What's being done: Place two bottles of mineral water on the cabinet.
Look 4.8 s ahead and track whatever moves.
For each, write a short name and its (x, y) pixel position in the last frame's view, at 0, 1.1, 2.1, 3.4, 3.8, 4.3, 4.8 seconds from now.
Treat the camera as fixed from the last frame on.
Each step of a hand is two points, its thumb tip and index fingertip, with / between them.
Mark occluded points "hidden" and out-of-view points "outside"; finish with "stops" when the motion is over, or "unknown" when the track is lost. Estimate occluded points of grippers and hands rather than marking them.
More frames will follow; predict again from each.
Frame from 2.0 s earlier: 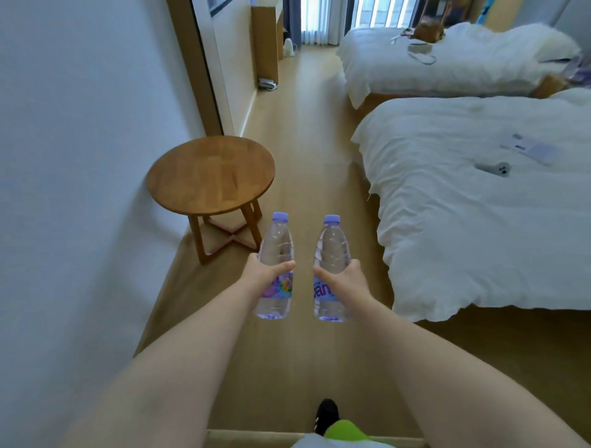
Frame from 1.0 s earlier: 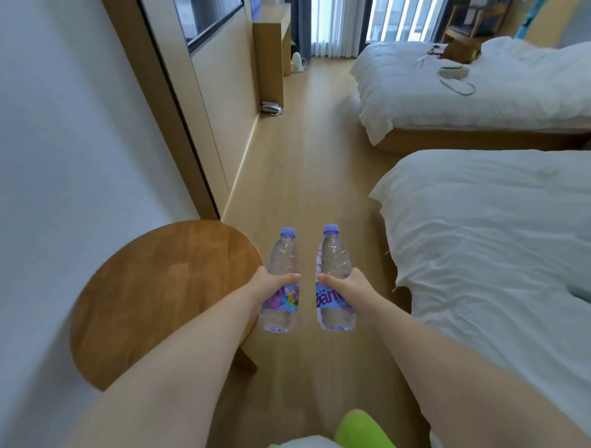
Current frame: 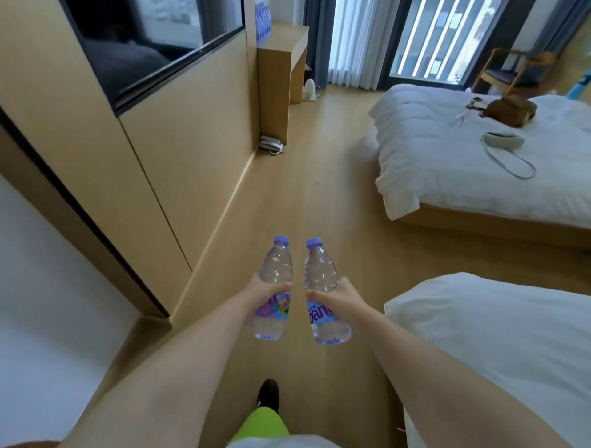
water bottle with colorful label: (273, 290) (319, 120) (328, 73) (286, 35) (279, 31) (272, 33) (267, 33)
water bottle with blue label: (324, 293) (346, 113) (347, 67) (297, 28) (284, 27) (277, 29) (272, 28)
left hand: (296, 287)/(284, 280) (332, 112)/(319, 120) (337, 68)/(326, 73) (288, 27)/(283, 34) (281, 28)/(275, 29) (277, 31)/(269, 32) (271, 31)/(263, 33)
right hand: (302, 293)/(318, 288) (337, 111)/(348, 115) (341, 65)/(346, 72) (294, 25)/(293, 32) (284, 28)/(279, 30) (280, 33)/(271, 30) (275, 32)/(268, 29)

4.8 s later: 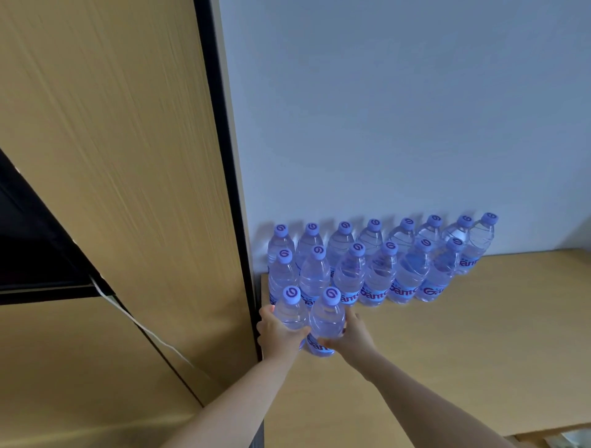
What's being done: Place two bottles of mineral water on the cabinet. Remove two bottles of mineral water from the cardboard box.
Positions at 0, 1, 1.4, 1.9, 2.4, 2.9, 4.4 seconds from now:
water bottle with blue label: (326, 321) (319, 309) (320, 310) (323, 311) (323, 311) hidden hidden
left hand: (311, 328)/(278, 308) (298, 312)/(287, 295) (297, 312)/(284, 294) (272, 350)/(260, 348) outside outside unknown
right hand: (320, 340)/(330, 306) (311, 322)/(326, 302) (314, 318)/(324, 298) (301, 349)/(310, 350) outside outside unknown

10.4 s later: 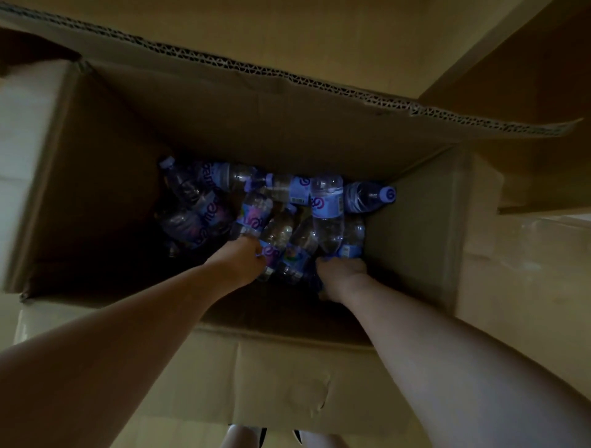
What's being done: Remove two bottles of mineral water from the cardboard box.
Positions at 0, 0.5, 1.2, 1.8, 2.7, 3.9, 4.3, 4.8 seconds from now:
water bottle with pink-lettered label: hidden hidden (268, 219) (243, 219) (242, 224) (230, 208) (228, 214) (188, 237)
water bottle with blue barcode label: (328, 211) (328, 211) (328, 211) (328, 211) (328, 211) (326, 203) (316, 236) (282, 252)
left hand: (263, 253)/(262, 255) (273, 256)/(273, 247) (282, 224)/(284, 190) (237, 179)/(257, 195) (275, 210)/(247, 208) (250, 201)/(223, 192) (251, 205)/(219, 199) (226, 216)/(190, 214)
right hand: (321, 292)/(320, 263) (310, 275)/(321, 269) (234, 150)/(248, 179) (228, 220)/(235, 225) (225, 248)/(240, 227) (333, 201)/(320, 208) (308, 218)/(301, 222) (267, 220)/(299, 226)

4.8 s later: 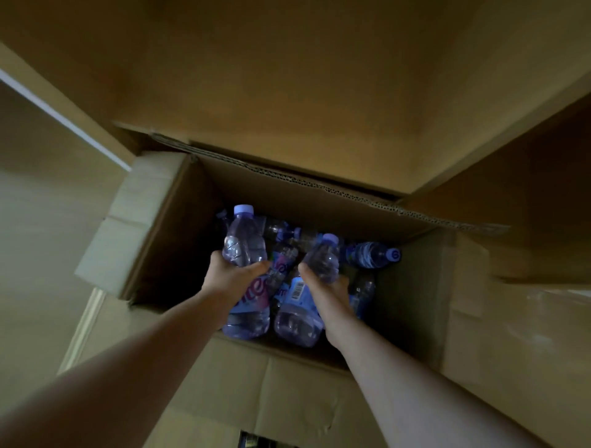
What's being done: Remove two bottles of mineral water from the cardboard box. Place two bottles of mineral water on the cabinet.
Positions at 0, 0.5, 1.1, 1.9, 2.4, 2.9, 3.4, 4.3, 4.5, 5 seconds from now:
water bottle with pink-lettered label: (246, 273) (150, 308) hidden hidden hidden hidden hidden hidden hidden hidden
water bottle with blue barcode label: (307, 292) (204, 305) hidden hidden hidden hidden hidden hidden hidden hidden
left hand: (271, 261)/(243, 256) (180, 286)/(174, 280) unknown
right hand: (298, 267)/(321, 273) (207, 268)/(206, 282) unknown

